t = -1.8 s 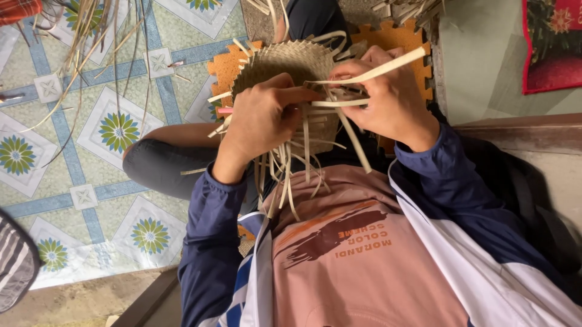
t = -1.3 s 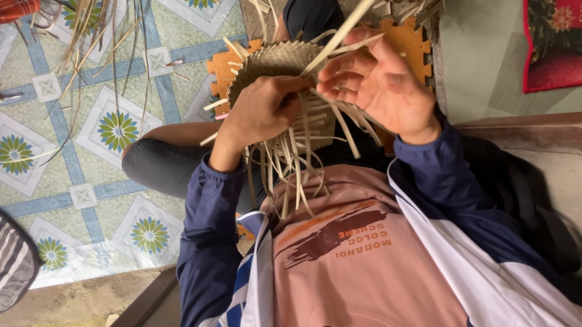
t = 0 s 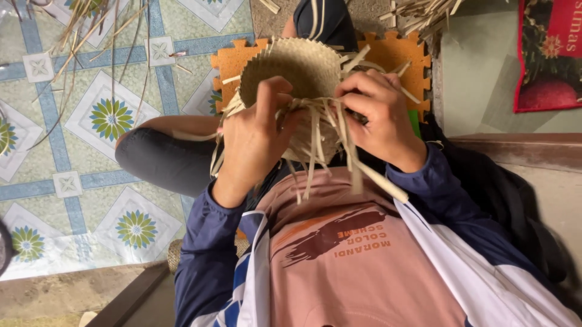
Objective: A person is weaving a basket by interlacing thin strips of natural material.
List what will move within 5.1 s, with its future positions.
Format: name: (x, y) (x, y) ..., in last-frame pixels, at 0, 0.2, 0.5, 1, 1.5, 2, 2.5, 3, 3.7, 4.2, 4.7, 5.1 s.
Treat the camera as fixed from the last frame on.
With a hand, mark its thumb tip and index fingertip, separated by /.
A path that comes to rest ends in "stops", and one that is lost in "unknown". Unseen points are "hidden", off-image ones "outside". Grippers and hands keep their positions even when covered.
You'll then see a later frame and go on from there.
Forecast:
small pink-handled tool: (220, 131) (221, 129) (232, 112) hidden hidden hidden (230, 108) (226, 100) hidden hidden hidden hidden
left hand: (301, 111)/(286, 86) (302, 110)/(296, 98) (316, 97)/(314, 90) (306, 90)/(311, 92) (305, 91)/(310, 93) (313, 92)/(316, 76) (306, 87)/(323, 74) (310, 93)/(320, 83) (298, 93)/(310, 88) (296, 99)/(299, 78) (305, 101)/(314, 98) (300, 97)/(312, 74)
right hand: (330, 106)/(339, 113) (338, 105)/(348, 116) (335, 61)/(311, 33) (336, 115)/(327, 91) (309, 108)/(317, 91) (336, 58)/(336, 62) (339, 98)/(348, 104) (346, 87)/(349, 73) (337, 84)/(326, 86) (321, 98)/(330, 94) (316, 89)/(322, 66) (322, 86)/(323, 79)

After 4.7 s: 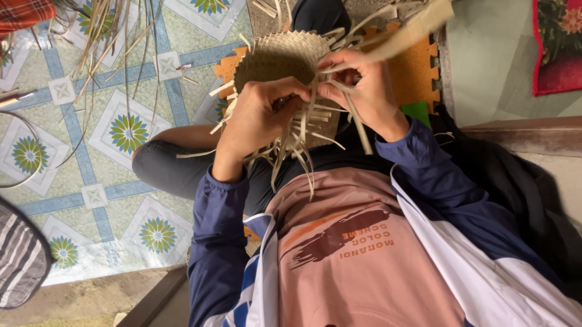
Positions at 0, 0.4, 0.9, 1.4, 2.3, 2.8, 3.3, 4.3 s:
left hand: (303, 103)/(311, 100) (298, 99)/(308, 76) (297, 98)/(310, 87) (289, 107)/(316, 96) (287, 106)/(312, 102) (286, 94)/(296, 70) (290, 97)/(298, 93) (293, 113)/(293, 92)
right hand: (316, 90)/(320, 67) (322, 87)/(323, 80) (320, 83)/(318, 77) (322, 92)/(313, 65) (338, 70)/(348, 59) (323, 92)/(318, 79) (329, 115)/(306, 105) (322, 98)/(345, 99)

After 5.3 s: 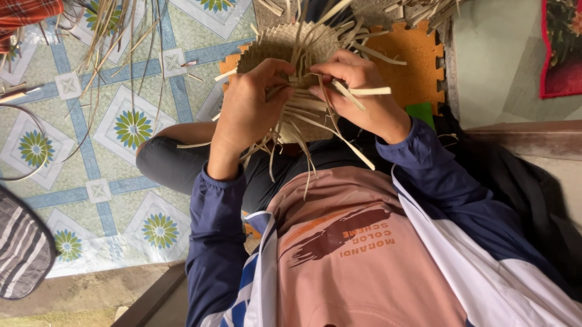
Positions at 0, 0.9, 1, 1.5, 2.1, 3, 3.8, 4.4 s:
partly woven straw basket: (291, 82) (294, 81) (294, 81) (293, 83) (308, 95) (315, 91) (313, 93) (316, 86)
left hand: (287, 94)/(290, 71) (286, 97)/(298, 80) (288, 96)/(301, 83) (295, 97)/(299, 81) (302, 96)/(302, 104) (306, 88)/(306, 64) (326, 100)/(315, 92) (319, 97)/(304, 80)
right hand: (314, 92)/(311, 70) (316, 75)/(328, 65) (317, 75)/(330, 71) (314, 88)/(318, 91) (316, 95)/(318, 83) (317, 106)/(321, 102) (334, 125)/(329, 116) (394, 81)/(363, 79)

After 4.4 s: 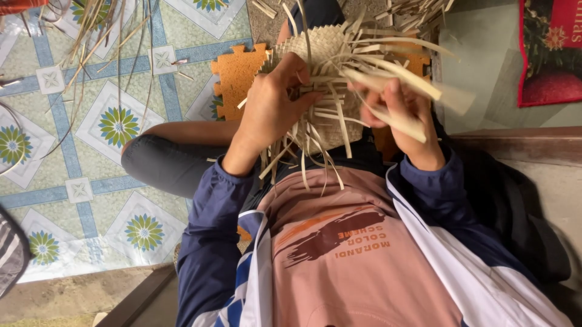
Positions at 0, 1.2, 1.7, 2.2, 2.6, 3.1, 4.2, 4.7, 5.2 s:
partly woven straw basket: (314, 87) (328, 77) (329, 79) (311, 86) (309, 91) (311, 92) (314, 85) stops
left hand: (316, 99)/(303, 81) (336, 81)/(325, 61) (330, 91)/(315, 80) (293, 85)/(300, 81) (301, 96)/(304, 103) (302, 106)/(304, 97) (312, 80)/(303, 100) (311, 94)/(318, 81) (314, 94)/(327, 80)
right hand: (391, 87)/(360, 83) (346, 95)/(342, 92) (357, 109)/(341, 75) (333, 96)/(325, 81) (313, 93)/(313, 85) (318, 90)/(322, 86) (338, 92)/(338, 90) (340, 78)/(342, 75) (334, 79)/(343, 42)

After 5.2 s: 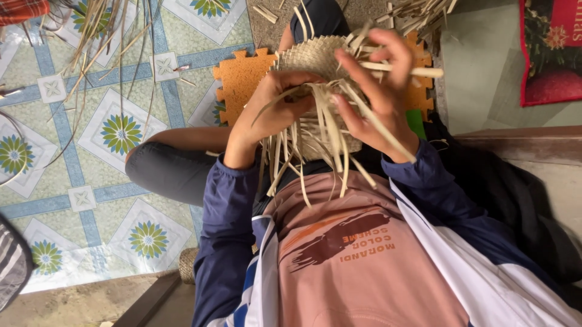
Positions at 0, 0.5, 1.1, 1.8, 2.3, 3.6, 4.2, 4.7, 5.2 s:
small pink-handled tool: hidden hidden hidden hidden hidden (245, 125) (254, 111) (251, 95) (252, 93)
left hand: (314, 103)/(327, 88) (313, 104)/(327, 93) (302, 93)/(303, 90) (310, 95)/(310, 89) (305, 107)/(316, 108) (320, 112)/(334, 101) (328, 105)/(334, 99) (325, 102)/(329, 96) (314, 90)/(322, 87)
right hand: (333, 87)/(342, 52) (337, 82)/(336, 75) (334, 89)/(328, 83) (317, 104)/(331, 89) (319, 112)/(323, 81) (345, 108)/(343, 85) (386, 79)/(352, 93) (367, 81)/(353, 85) (340, 107)/(340, 85)

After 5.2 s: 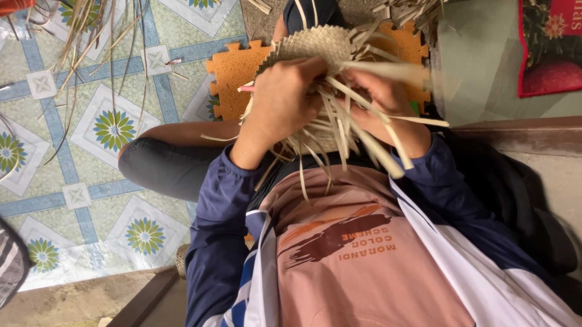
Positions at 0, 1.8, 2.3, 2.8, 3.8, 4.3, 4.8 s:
left hand: (311, 86)/(319, 82) (303, 100)/(309, 88) (293, 99)/(295, 81) (292, 100)/(283, 80) (294, 103)/(298, 85) (310, 109)/(310, 95) (300, 104)/(309, 83)
right hand: (337, 103)/(337, 81) outside (528, 241)/(522, 246) (314, 149)/(301, 151) (324, 95)/(325, 83) (316, 94)/(317, 80) (324, 97)/(332, 99)

